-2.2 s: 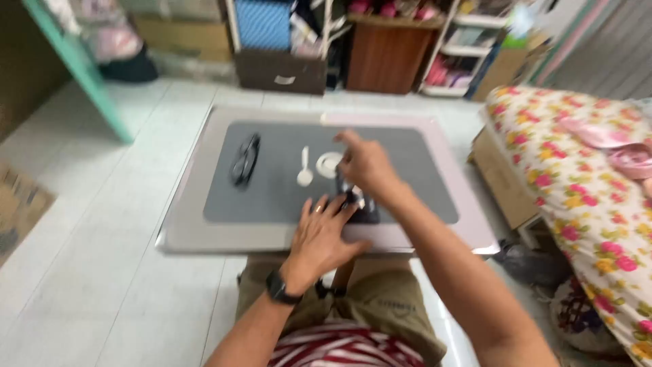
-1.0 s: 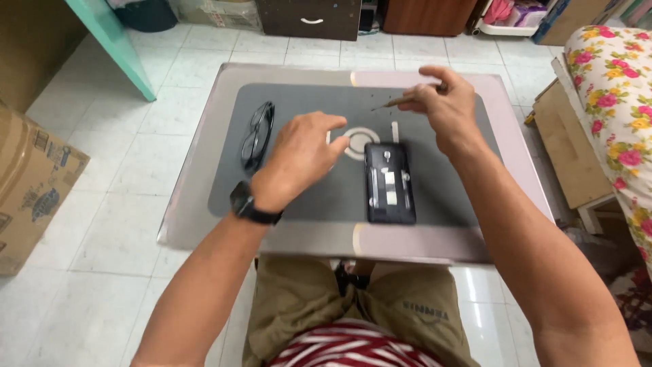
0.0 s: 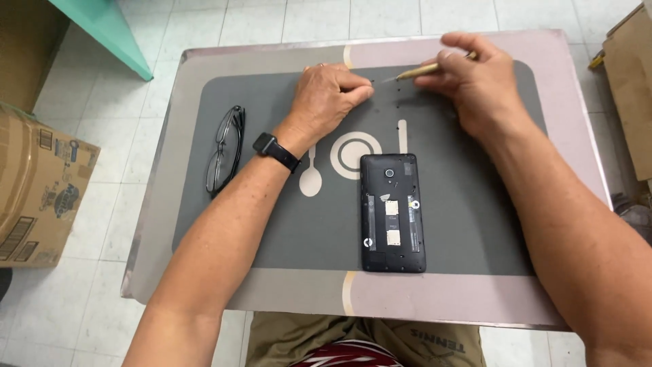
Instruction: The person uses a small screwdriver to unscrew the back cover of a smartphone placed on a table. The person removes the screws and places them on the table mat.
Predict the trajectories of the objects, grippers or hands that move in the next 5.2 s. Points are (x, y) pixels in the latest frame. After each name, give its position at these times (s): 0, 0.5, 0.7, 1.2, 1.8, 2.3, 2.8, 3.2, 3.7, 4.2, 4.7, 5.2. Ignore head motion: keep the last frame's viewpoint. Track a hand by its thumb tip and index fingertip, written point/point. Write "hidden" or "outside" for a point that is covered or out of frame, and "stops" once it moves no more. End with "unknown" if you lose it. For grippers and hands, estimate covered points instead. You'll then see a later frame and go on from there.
small gold screwdriver: (428, 69) (451, 56) (459, 55) (459, 50) (460, 53) (459, 54) (469, 49) (487, 80) (484, 99) (491, 100) (497, 106) (503, 113)
left hand: (366, 88)/(366, 101) (369, 93)/(371, 101) (371, 99)/(370, 95) (374, 96)/(368, 103) (366, 86)/(353, 108) (374, 90)/(364, 111) (372, 89)/(353, 101) (359, 96)/(346, 107) (371, 91)/(376, 104) (370, 92)/(372, 108) (365, 90)/(362, 111) (339, 120)/(335, 143)
right hand: (437, 55)/(443, 44) (471, 38)/(470, 26) (479, 40)/(485, 25) (477, 48)/(488, 33) (478, 45)/(487, 23) (475, 46)/(484, 42) (485, 51)/(504, 22) (513, 79)/(531, 57) (509, 97)/(527, 74) (530, 95)/(524, 81) (528, 105)/(508, 99) (531, 122)/(520, 119)

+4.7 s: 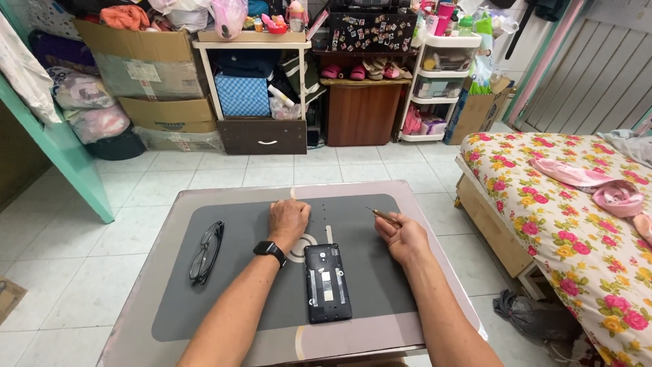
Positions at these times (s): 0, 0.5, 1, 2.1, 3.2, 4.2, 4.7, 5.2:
small gold screwdriver: (385, 216) (388, 218) (391, 221) (398, 226) (403, 229) (375, 234) (328, 252) (322, 257)
left hand: (305, 208)/(305, 220) (290, 223)/(287, 237) (323, 307)/(311, 283) (323, 316)/(314, 288) (324, 317)/(315, 288) (324, 317)/(314, 290) (318, 319)/(312, 297) (314, 318)/(309, 304)
right hand: (400, 214)/(390, 213) (402, 222)/(398, 221) (402, 221)/(400, 221) (404, 221)/(402, 225) (408, 224)/(402, 225) (379, 225)/(393, 210) (330, 240)/(328, 220) (326, 245)/(319, 228)

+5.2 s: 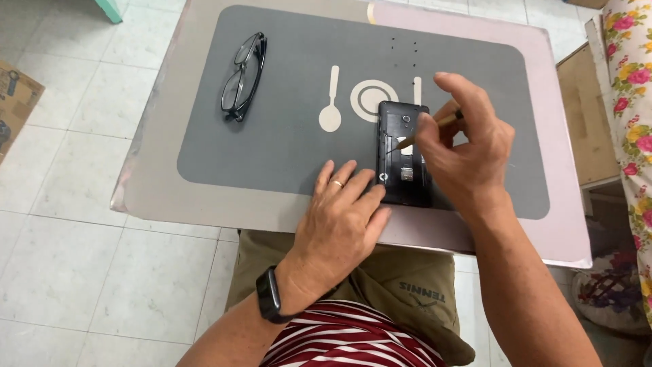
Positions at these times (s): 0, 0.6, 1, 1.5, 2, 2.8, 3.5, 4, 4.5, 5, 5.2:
small gold screwdriver: (423, 134) (429, 113) (416, 119) (414, 120) (412, 115) (381, 127) (386, 133) (386, 133) (390, 129) (390, 128) (389, 124)
left hand: (384, 208)/(381, 190) (387, 212)/(379, 189) (389, 212)/(380, 187) (388, 210)/(380, 186) (387, 209)/(384, 184) (387, 213)/(395, 186) (390, 215)/(398, 187) (391, 215)/(398, 189) (393, 217)/(401, 188) (397, 221)/(401, 181) (410, 234)/(403, 186)
right hand: (432, 115)/(438, 84) (436, 88)/(446, 59) (420, 98)/(425, 74) (415, 101)/(416, 81) (394, 108)/(401, 87) (383, 102)/(384, 74) (401, 108)/(384, 68) (401, 109)/(385, 75) (404, 111)/(390, 77) (399, 105)/(401, 78) (396, 108)/(394, 73)

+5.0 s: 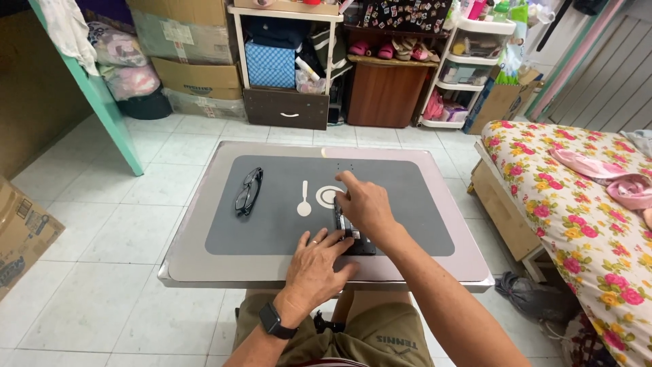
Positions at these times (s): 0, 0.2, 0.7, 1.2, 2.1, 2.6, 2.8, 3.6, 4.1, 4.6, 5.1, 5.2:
left hand: (354, 266)/(352, 239) (364, 272)/(354, 242) (365, 273)/(351, 243) (366, 280)/(355, 244) stops

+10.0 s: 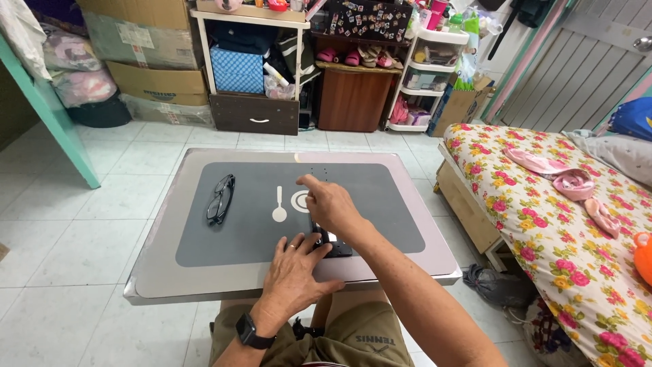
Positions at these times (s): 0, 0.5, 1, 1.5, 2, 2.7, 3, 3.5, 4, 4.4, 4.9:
right hand: (317, 198)/(300, 185) (318, 203)/(293, 186) (316, 197)/(309, 186) (320, 195)/(317, 188) (318, 196)/(309, 187) (318, 197)/(311, 186) (319, 196)/(309, 185) (320, 197)/(308, 184) (320, 200)/(310, 185) (321, 198)/(311, 185) (319, 201)/(305, 184)

